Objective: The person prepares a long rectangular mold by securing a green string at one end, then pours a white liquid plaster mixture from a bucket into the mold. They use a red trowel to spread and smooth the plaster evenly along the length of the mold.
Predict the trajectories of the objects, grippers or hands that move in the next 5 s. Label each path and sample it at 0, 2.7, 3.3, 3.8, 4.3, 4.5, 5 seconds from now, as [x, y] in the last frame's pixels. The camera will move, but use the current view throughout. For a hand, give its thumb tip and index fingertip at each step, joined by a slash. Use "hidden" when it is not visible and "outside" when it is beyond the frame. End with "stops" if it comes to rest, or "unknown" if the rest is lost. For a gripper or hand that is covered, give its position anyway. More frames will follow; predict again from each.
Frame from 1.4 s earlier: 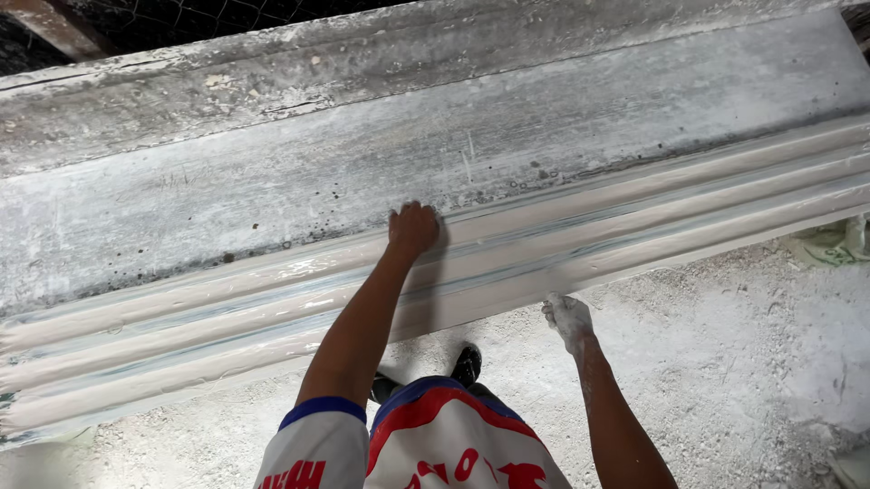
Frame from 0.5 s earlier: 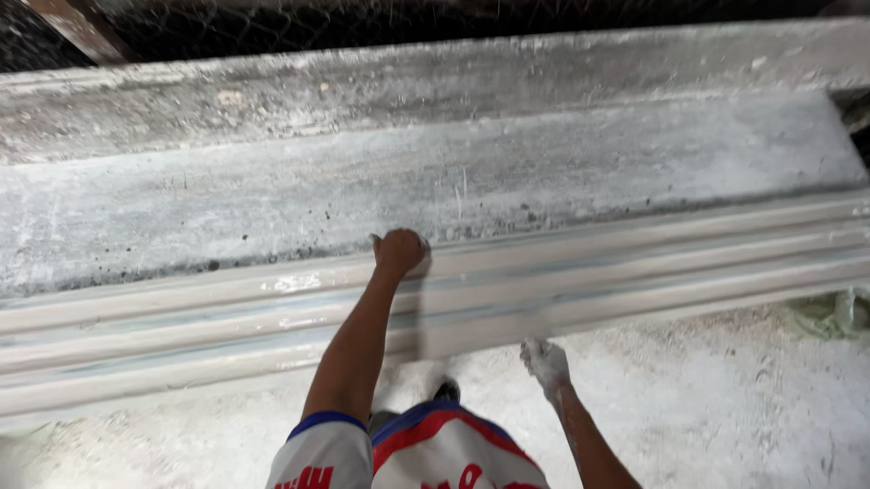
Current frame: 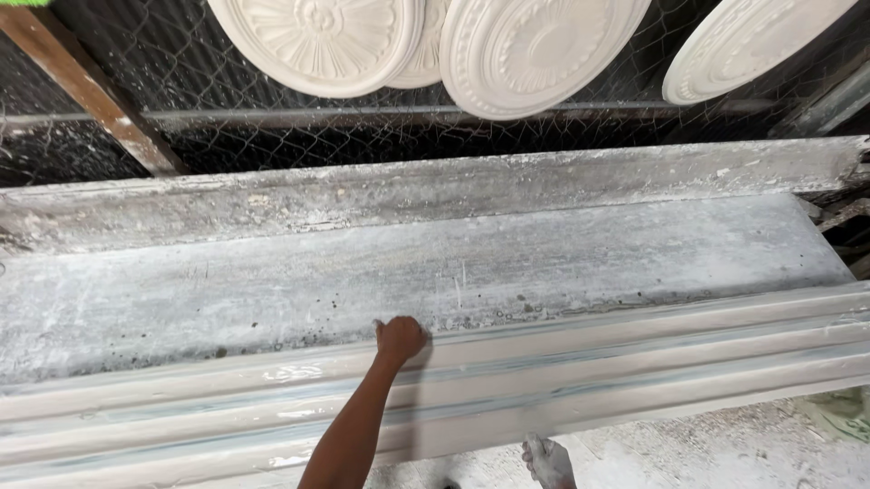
green string: hidden outside [543, 188] [514, 230] [467, 232] [462, 235] [468, 255]
pale string piece: hidden hidden hidden hidden [539, 188] [543, 83] outside
left hand: [421, 329]/[409, 339] outside [552, 202]/[557, 206] [523, 252]/[530, 247] [484, 247]/[488, 241] [483, 248]/[487, 246] [486, 277]/[488, 272]
right hand: [525, 424]/[519, 445] [546, 286]/[540, 284] [566, 220]/[561, 204] [531, 234]/[525, 233] [546, 185]/[541, 195] [560, 89]/[560, 102] outside

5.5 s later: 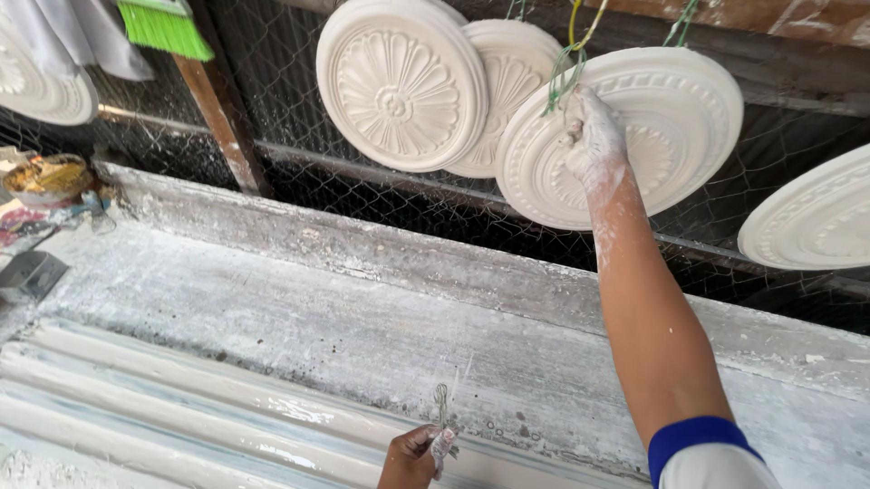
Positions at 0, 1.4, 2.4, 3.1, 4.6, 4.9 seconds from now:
green string: [442, 410] outside [59, 356] [40, 355] [20, 371] [45, 375]
left hand: [451, 437]/[454, 438] outside [14, 373]/[26, 371] [21, 367]/[46, 352] [1, 392]/[17, 384] [16, 391]/[29, 382]
right hand: [582, 93]/[579, 96] [73, 470]/[73, 470] [80, 352]/[83, 349] [45, 359]/[57, 354] [14, 366]/[24, 363] [35, 396]/[37, 390]

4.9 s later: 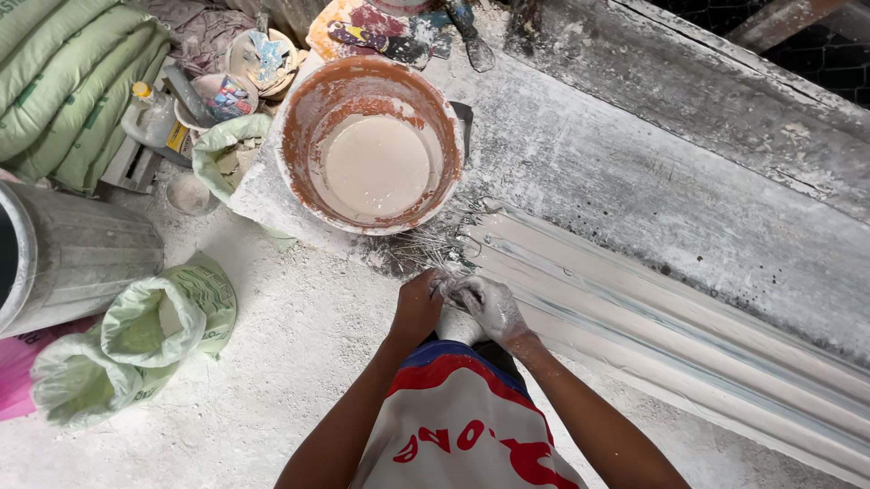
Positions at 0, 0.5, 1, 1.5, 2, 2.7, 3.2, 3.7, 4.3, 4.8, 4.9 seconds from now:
green string: [459, 266] [453, 250] [455, 273] [461, 277] [465, 270] [487, 246] [485, 227] [468, 233] [451, 227] [468, 239] [470, 237]
left hand: [440, 287]/[442, 273] [424, 280]/[420, 258] [422, 277]/[417, 256] [430, 283]/[434, 264] [438, 300]/[449, 288] [463, 244]/[469, 230] [469, 240]/[464, 208] [458, 235]/[457, 217] [436, 234]/[436, 211] [441, 232]/[443, 219] [441, 228]/[444, 217]
right hand: [464, 294]/[459, 285] [435, 281]/[444, 261] [475, 278]/[474, 274] [475, 297]/[474, 285] [491, 302]/[492, 291] [519, 283]/[504, 280] [497, 231]/[492, 230] [480, 250]/[478, 242] [450, 240]/[464, 216] [500, 238]/[495, 236] [483, 256]/[485, 246]

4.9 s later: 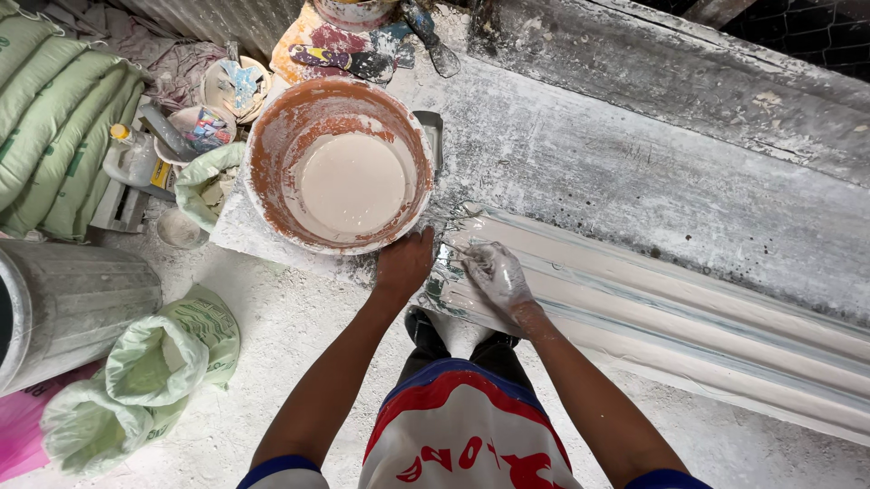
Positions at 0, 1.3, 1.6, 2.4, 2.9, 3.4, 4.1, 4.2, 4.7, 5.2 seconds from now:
green string: [454, 250] [472, 248] [486, 258] [469, 213] [460, 212] [447, 213] [474, 217] [473, 218] [471, 210] [490, 211]
left hand: [424, 245]/[426, 233] [449, 264]/[455, 266] [464, 255]/[472, 252] [453, 222]/[450, 206] [452, 221]/[447, 198] [433, 230]/[427, 214] [447, 231]/[446, 212] [447, 231]/[448, 216] [453, 212]/[449, 207] [468, 211]/[480, 196]
right hand: [470, 267]/[471, 257] [499, 280]/[497, 271] [532, 298]/[512, 281] [478, 222]/[484, 211] [463, 236]/[469, 207] [455, 221]/[463, 216] [492, 242]/[490, 234] [492, 243]/[489, 234] [475, 234]/[475, 227] [498, 235]/[499, 228]

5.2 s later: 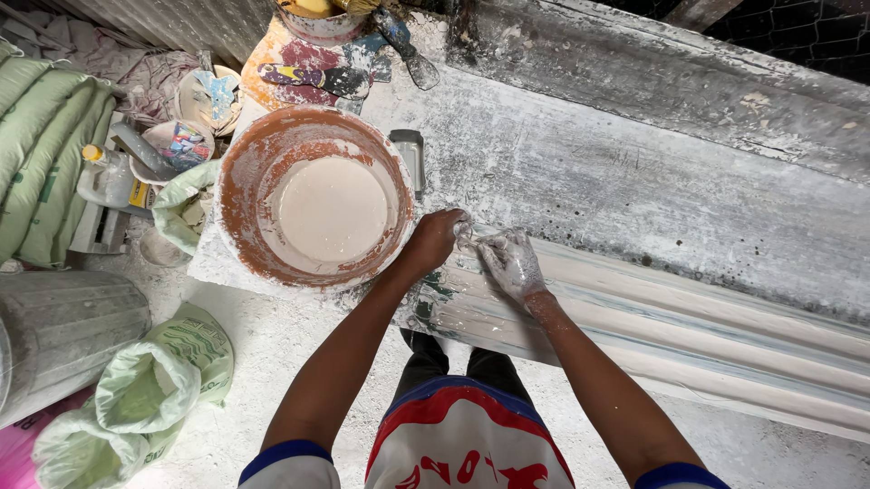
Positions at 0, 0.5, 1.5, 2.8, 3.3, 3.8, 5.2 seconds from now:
green string: [469, 234] [461, 241] [478, 239] [460, 274] [460, 274] [460, 274] hidden
left hand: [449, 228]/[460, 211] [434, 235]/[435, 227] [453, 251]/[450, 252] [446, 283]/[446, 286] [442, 314]/[448, 312] [439, 331]/[446, 321] [241, 238]/[218, 218]
right hand: [482, 250]/[482, 243] [470, 264]/[465, 250] [505, 265]/[499, 259] [485, 303]/[464, 281] [474, 322]/[467, 307] [473, 333]/[461, 317] [367, 229]/[379, 227]

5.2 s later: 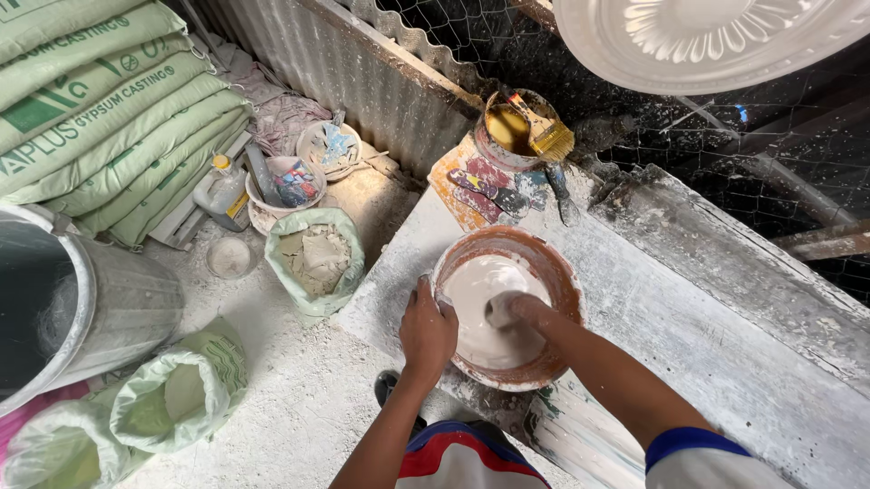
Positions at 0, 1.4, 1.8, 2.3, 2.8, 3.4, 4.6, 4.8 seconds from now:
right hand: [489, 321]/[496, 322] [506, 339]/[497, 328] [501, 323]/[500, 319] [488, 314]/[498, 317] [490, 325]/[502, 332] [493, 313]/[502, 320] [478, 301]/[485, 304] [465, 327]/[471, 324]

